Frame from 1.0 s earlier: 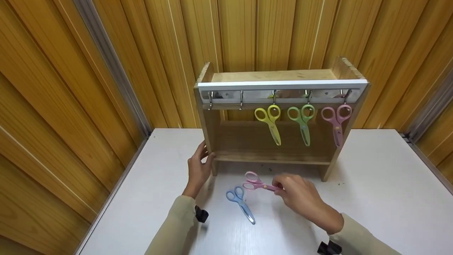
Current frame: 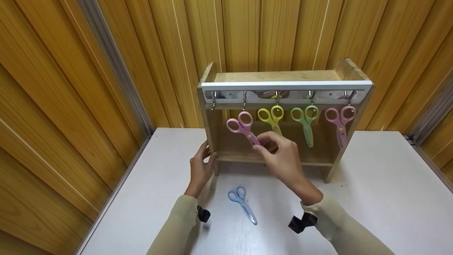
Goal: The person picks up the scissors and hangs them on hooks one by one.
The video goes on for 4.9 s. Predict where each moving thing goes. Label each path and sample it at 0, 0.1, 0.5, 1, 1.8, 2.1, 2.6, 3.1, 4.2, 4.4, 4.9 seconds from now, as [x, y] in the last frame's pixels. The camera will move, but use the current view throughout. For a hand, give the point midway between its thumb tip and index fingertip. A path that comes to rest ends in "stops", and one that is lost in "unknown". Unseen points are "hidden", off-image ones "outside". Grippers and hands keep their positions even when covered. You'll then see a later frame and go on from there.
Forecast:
right hand: [258, 147] [256, 145] [253, 141] [253, 140] [254, 142] [255, 145] [254, 145] [253, 145] [247, 191] [245, 198] [252, 210]

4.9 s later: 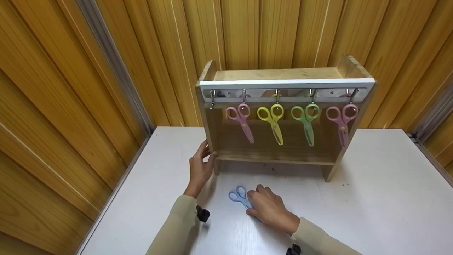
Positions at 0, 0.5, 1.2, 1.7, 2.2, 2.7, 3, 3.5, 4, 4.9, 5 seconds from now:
blue craft scissors: [245, 202] [250, 201] [249, 201] [249, 200] [241, 182] [226, 159] [217, 143] [212, 126] stops
right hand: [252, 210] [259, 209] [259, 209] [260, 203] [253, 188] [239, 167] [230, 152] [224, 136] stops

